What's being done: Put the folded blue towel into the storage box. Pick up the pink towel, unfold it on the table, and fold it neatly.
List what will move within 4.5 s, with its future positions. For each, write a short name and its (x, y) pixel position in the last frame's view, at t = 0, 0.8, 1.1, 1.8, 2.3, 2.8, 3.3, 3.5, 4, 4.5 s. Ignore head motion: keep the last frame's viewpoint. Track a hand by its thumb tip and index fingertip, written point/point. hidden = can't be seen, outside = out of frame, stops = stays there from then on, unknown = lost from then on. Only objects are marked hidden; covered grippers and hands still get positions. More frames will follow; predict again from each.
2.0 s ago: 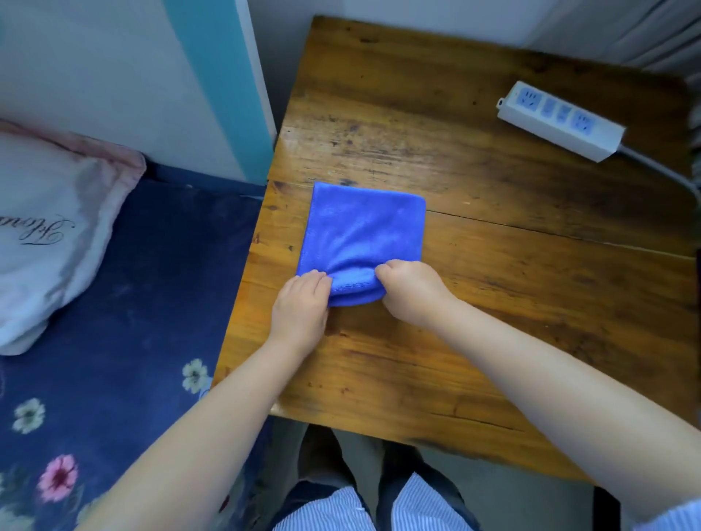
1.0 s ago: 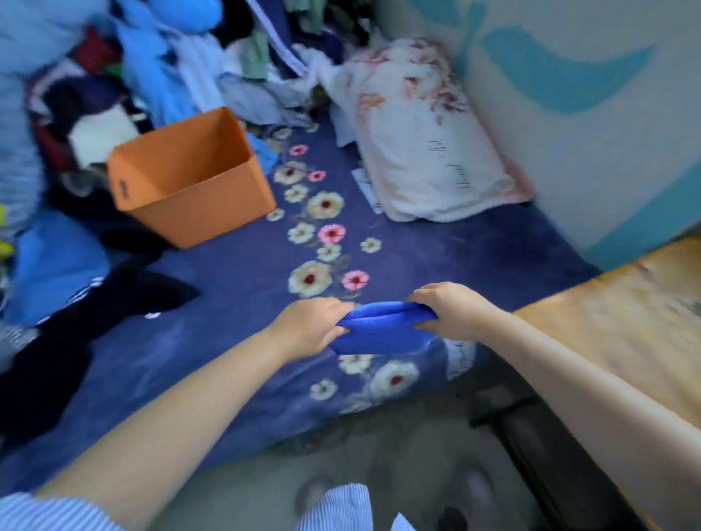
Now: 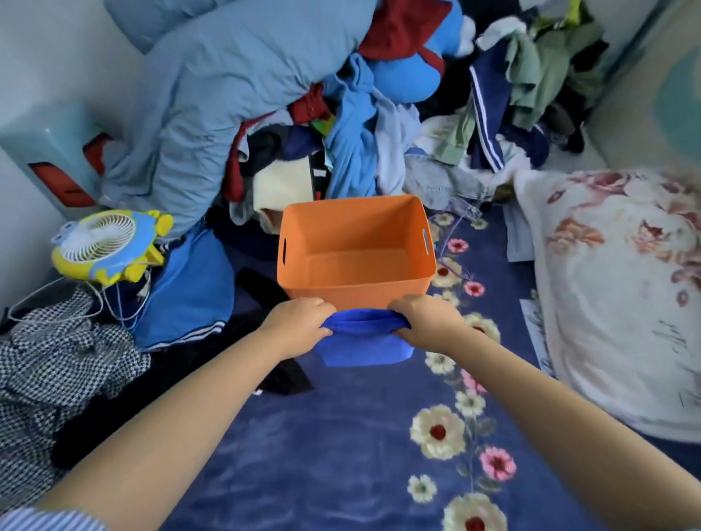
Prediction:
small blue towel: (365, 336) (353, 221) (362, 240) (374, 280) (382, 266) (383, 264) (383, 264) hidden hidden hidden
left hand: (333, 323)/(326, 315) (331, 212)/(326, 210) (344, 242)/(345, 237) (353, 289)/(358, 294) (363, 279)/(361, 274) (337, 227)/(341, 228) (454, 168)/(447, 166) (689, 256)/(646, 233) unknown
right hand: (396, 325)/(394, 315) (376, 208)/(371, 204) (384, 241)/(379, 236) (378, 302)/(366, 294) (388, 289)/(380, 278) (384, 229)/(381, 224) (557, 185)/(552, 166) outside unknown

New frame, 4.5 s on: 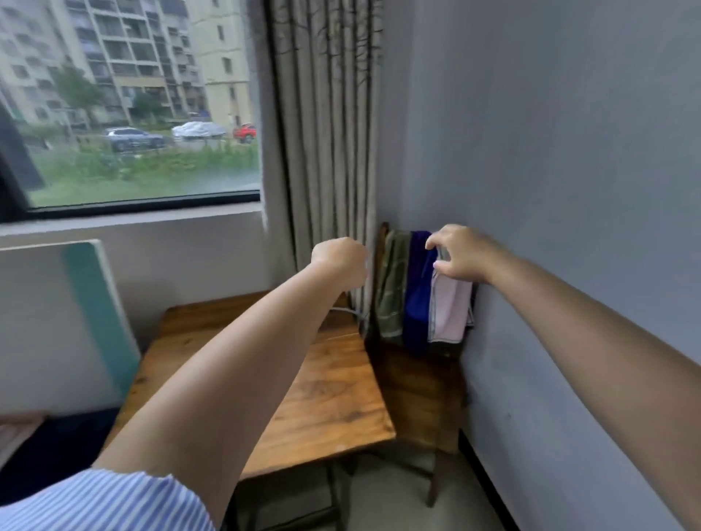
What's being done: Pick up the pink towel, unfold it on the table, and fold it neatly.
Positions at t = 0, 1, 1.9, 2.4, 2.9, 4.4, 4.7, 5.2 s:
pink towel with striped border: (450, 300) (450, 300) (450, 276) (458, 226) (389, 259) (243, 385) (240, 391) (241, 394)
left hand: (351, 260)/(353, 261) (433, 230)/(423, 237) (433, 229)/(431, 235) (430, 176)/(431, 182) (347, 210)/(344, 217) (160, 404)/(157, 411) (157, 434)/(158, 428) (162, 416)/(162, 427)
right hand: (432, 259)/(423, 244) (476, 228)/(478, 231) (471, 230)/(470, 240) (480, 172)/(474, 177) (400, 193)/(396, 199) (231, 393)/(235, 404) (240, 374)/(244, 381) (258, 386)/(251, 388)

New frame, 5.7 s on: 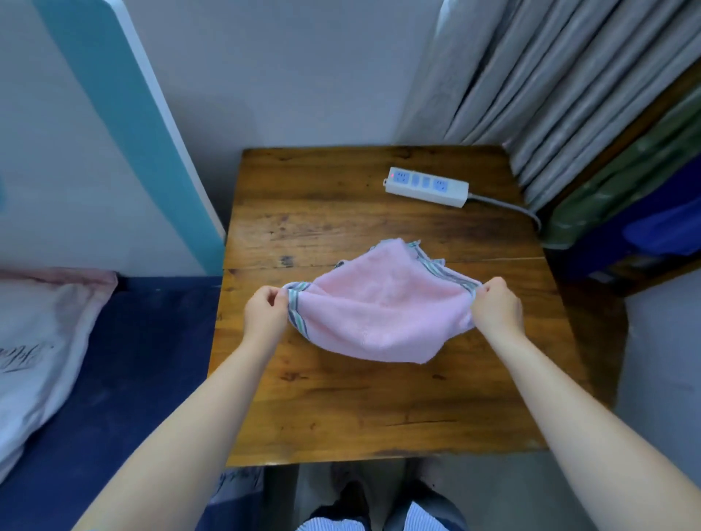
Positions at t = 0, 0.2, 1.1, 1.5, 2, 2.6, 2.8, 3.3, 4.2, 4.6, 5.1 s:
pink towel with striped border: (383, 304) (383, 297) (381, 329) (363, 257) (341, 111) (361, 321) (361, 341) (363, 347) (368, 316) stops
left hand: (279, 287)/(286, 295) (258, 278)/(268, 284) (269, 361)/(273, 363) (231, 197)/(240, 197) (162, 61)/(193, 74) (253, 401)/(256, 410) (262, 426)/(266, 426) (276, 309)/(276, 316) (286, 234)/(286, 237) (300, 231)/(298, 233) (307, 242)/(306, 243)
right hand: (488, 291)/(484, 293) (508, 277)/(510, 273) (483, 371)/(478, 358) (471, 203)/(470, 197) (527, 77)/(501, 73) (469, 392)/(474, 410) (458, 406)/(452, 398) (417, 292)/(409, 294) (432, 237)/(430, 245) (432, 242)/(428, 239) (424, 244)/(426, 249)

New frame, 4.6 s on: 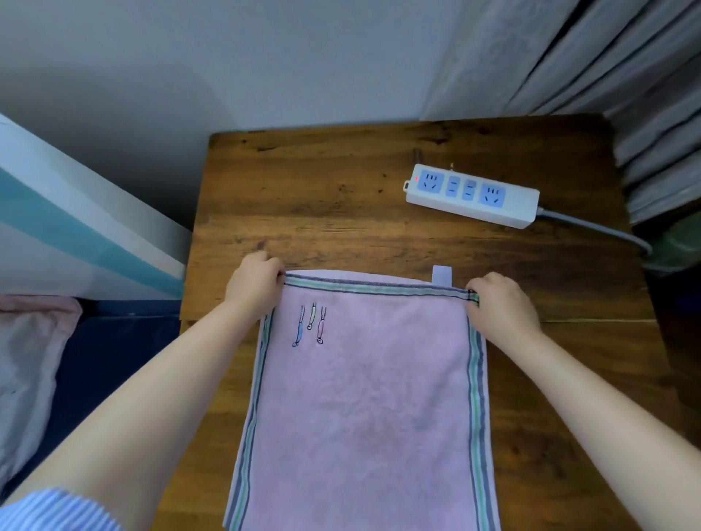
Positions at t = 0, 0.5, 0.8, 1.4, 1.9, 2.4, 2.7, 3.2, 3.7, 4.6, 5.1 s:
pink towel with striped border: (367, 403) (367, 405) (364, 414) (353, 414) (218, 238) (255, 398) (192, 268) (314, 373) (320, 394) (323, 414) (331, 398)
left hand: (278, 271)/(278, 268) (288, 286)/(288, 287) (271, 283)/(270, 285) (212, 285)/(212, 270) outside outside outside (172, 475)/(185, 466) (188, 525)/(190, 528) (211, 296)/(210, 287) (227, 271)/(226, 274)
right hand: (472, 294)/(466, 282) (459, 294)/(463, 296) (458, 294)/(460, 298) (484, 268)/(482, 265) (540, 202)/(520, 189) (530, 183)/(540, 159) outside/(696, 134) (462, 494)/(449, 475) outside (436, 301)/(451, 281) (437, 279)/(437, 279)

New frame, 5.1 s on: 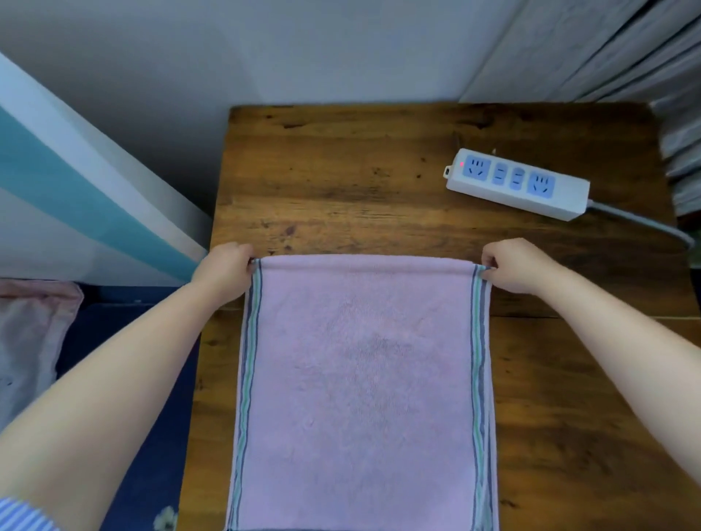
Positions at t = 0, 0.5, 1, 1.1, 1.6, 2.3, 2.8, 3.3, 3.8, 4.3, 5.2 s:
pink towel with striped border: (367, 392) (364, 391) (363, 410) (361, 426) (360, 470) (365, 478) (365, 481) (362, 470) (362, 470) (362, 470) (461, 467)
left hand: (255, 257)/(253, 260) (258, 255)/(259, 256) (214, 282)/(215, 276) (199, 327)/(200, 324) (185, 484)/(186, 486) outside outside (320, 449)/(305, 386) (293, 452)/(278, 378) (367, 498)/(348, 414) (493, 355)/(506, 364)
right hand: (481, 271)/(482, 270) (477, 270)/(474, 267) (514, 294)/(514, 298) (526, 335)/(525, 338) (538, 503)/(533, 498) outside outside (363, 456)/(376, 416) (453, 444)/(488, 387) (471, 519)/(507, 517) (561, 442)/(557, 416)

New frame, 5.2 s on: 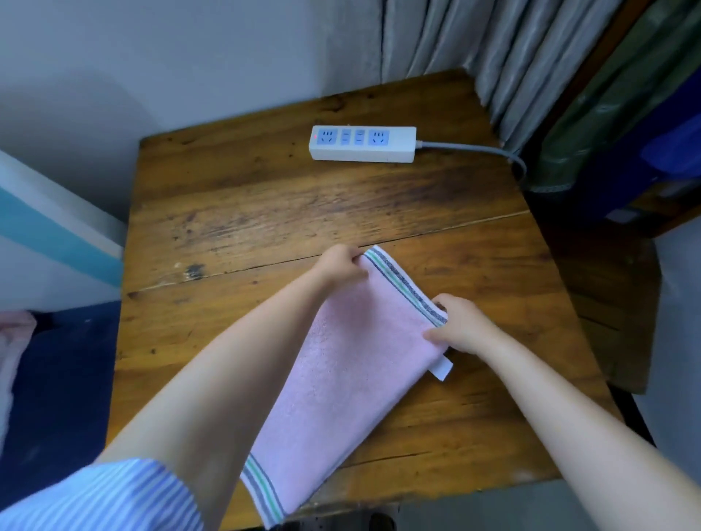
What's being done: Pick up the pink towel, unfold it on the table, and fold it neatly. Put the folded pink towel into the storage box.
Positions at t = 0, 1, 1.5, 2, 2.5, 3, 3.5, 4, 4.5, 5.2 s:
pink towel with striped border: (348, 378) (322, 385) (318, 396) (322, 389) (310, 392) (308, 413) outside hidden hidden hidden
left hand: (355, 273)/(357, 273) (228, 392)/(240, 399) (308, 390)/(311, 360) (316, 368)/(311, 321) (252, 398)/(246, 389) (242, 436)/(233, 450) outside unknown
right hand: (422, 331)/(423, 315) (356, 464)/(344, 466) (367, 418)/(368, 395) (336, 377)/(374, 340) (329, 347)/(336, 330) (283, 349)/(274, 340) outside unknown

